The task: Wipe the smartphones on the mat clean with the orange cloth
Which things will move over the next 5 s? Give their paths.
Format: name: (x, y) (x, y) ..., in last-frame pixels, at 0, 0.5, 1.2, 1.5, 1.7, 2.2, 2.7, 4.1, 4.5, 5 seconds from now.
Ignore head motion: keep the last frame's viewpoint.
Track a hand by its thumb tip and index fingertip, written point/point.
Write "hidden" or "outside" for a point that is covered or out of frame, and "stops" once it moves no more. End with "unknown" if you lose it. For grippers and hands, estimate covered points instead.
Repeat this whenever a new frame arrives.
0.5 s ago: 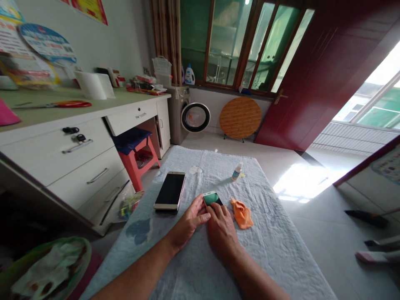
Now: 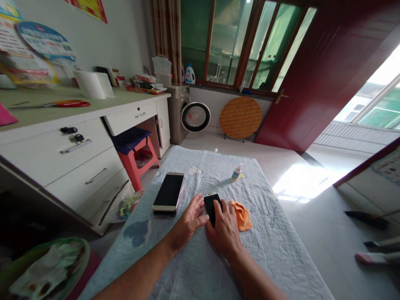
small white smartphone: (215, 210) (254, 192) (259, 201) stops
large gold smartphone: (169, 191) (169, 191) (169, 191) (169, 191) (169, 191) (169, 191) (169, 191) (171, 190) (175, 184) (206, 208)
left hand: (208, 214)/(202, 193) (204, 218)/(199, 193) (204, 219)/(206, 200) (205, 220)/(207, 204) (206, 222)/(209, 209) (205, 223)/(209, 211) (205, 224)/(209, 212) (177, 200)/(165, 182) (180, 199)/(168, 177) (206, 223)/(204, 200)
right hand: (210, 218)/(212, 202) (248, 198)/(253, 189) (253, 202)/(258, 195) stops

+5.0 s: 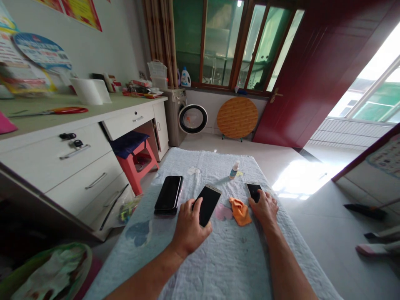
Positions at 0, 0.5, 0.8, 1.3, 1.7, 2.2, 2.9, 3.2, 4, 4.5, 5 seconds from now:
large gold smartphone: (206, 206) (203, 210) (206, 215) (208, 214) (212, 214) (216, 216) (214, 215) (218, 208) (213, 214) stops
orange cloth: (241, 212) (241, 212) (241, 212) (241, 212) (235, 211) (218, 203) (215, 217) (219, 206) (216, 213) (217, 208) (216, 195)
left hand: (206, 220)/(203, 198) (210, 231)/(201, 202) (209, 240)/(205, 205) (211, 240)/(205, 207) (211, 240)/(210, 210) (211, 241)/(212, 214) (213, 240)/(212, 214) (211, 234)/(213, 213) (214, 240)/(212, 215) stops
right hand: (251, 198)/(258, 191) (252, 199)/(259, 191) (252, 198)/(259, 191) (240, 202)/(241, 193) (236, 206)/(230, 200) (220, 206)/(217, 205) (220, 221)/(214, 226) (224, 209)/(218, 211) (220, 215)/(215, 218) (220, 208)/(215, 211) (217, 195)/(214, 197)

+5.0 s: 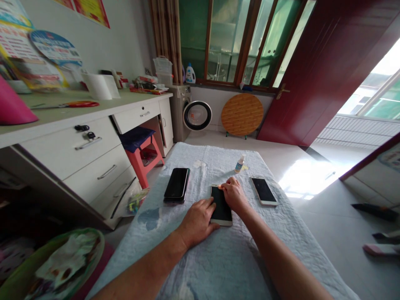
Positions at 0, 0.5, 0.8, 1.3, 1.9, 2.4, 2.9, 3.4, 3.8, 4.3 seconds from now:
orange cloth: (222, 187) (217, 186) (225, 186) (217, 186) (225, 186) (228, 190) (223, 203) (224, 193) (222, 195) (221, 185)
right hand: (223, 187)/(220, 189) (220, 185)/(215, 186) (228, 186)/(224, 188) (219, 187)/(215, 188) (227, 188)/(223, 186) (231, 191)/(228, 193) (223, 200)/(219, 201) (226, 191)/(225, 192) (222, 194)/(222, 196) (222, 184)/(224, 190)

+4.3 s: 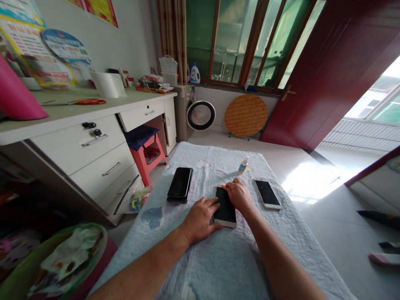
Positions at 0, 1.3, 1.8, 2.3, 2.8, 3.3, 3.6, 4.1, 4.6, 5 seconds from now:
orange cloth: (224, 186) (230, 195) (218, 186) (228, 187) (217, 187) (221, 192) (224, 196) (229, 203) (221, 201) (220, 185)
left hand: (223, 229)/(222, 207) (223, 228)/(222, 207) (225, 229)/(223, 207) (223, 228)/(223, 206) (224, 228)/(224, 206) (221, 227)/(217, 191) (221, 227)/(218, 196) (225, 229)/(222, 204) (223, 228)/(220, 195) (226, 229)/(224, 206)
right hand: (225, 185)/(226, 191) (229, 192)/(229, 196) (219, 184)/(220, 189) (229, 184)/(230, 189) (218, 187)/(217, 190) (217, 203)/(214, 209) (216, 218)/(214, 224) (228, 203)/(230, 211) (222, 199)/(223, 207) (221, 184)/(222, 186)

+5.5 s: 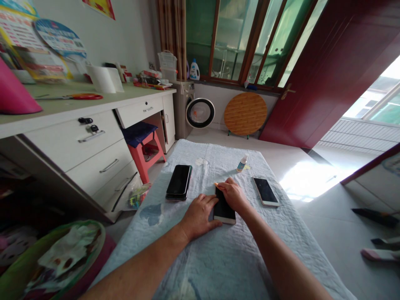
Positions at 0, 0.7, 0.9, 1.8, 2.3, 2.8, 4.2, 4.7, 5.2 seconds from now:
orange cloth: (217, 185) (223, 190) (223, 190) (229, 182) (220, 197) (227, 185) (219, 209) (230, 217) (230, 190)
left hand: (224, 226)/(222, 202) (224, 226)/(221, 198) (222, 224)/(221, 200) (225, 229)/(221, 191) stops
right hand: (218, 186)/(216, 190) (226, 191)/(222, 193) (228, 191)/(223, 192) (233, 185)/(230, 186) (228, 199)/(219, 201) (231, 186)/(226, 189) (217, 205)/(216, 211) (235, 216)/(229, 220) (235, 189)/(231, 192)

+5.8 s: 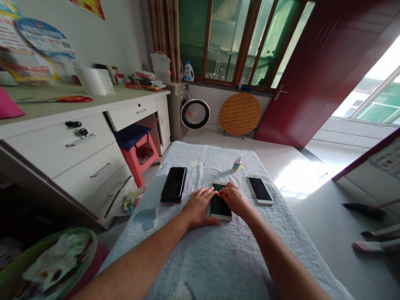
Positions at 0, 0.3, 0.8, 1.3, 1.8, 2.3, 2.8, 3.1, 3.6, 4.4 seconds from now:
orange cloth: (219, 194) (218, 214) (232, 202) (229, 195) (229, 184) (230, 190) (233, 211) (234, 216) (229, 191) (222, 179)
right hand: (221, 193)/(219, 198) (223, 213)/(218, 218) (232, 200)/(233, 206) (230, 194)/(229, 199) (230, 180)/(230, 180) (232, 190)/(229, 196) (233, 212)/(231, 218) (235, 212)/(232, 217) (230, 190)/(229, 193) (222, 180)/(219, 181)

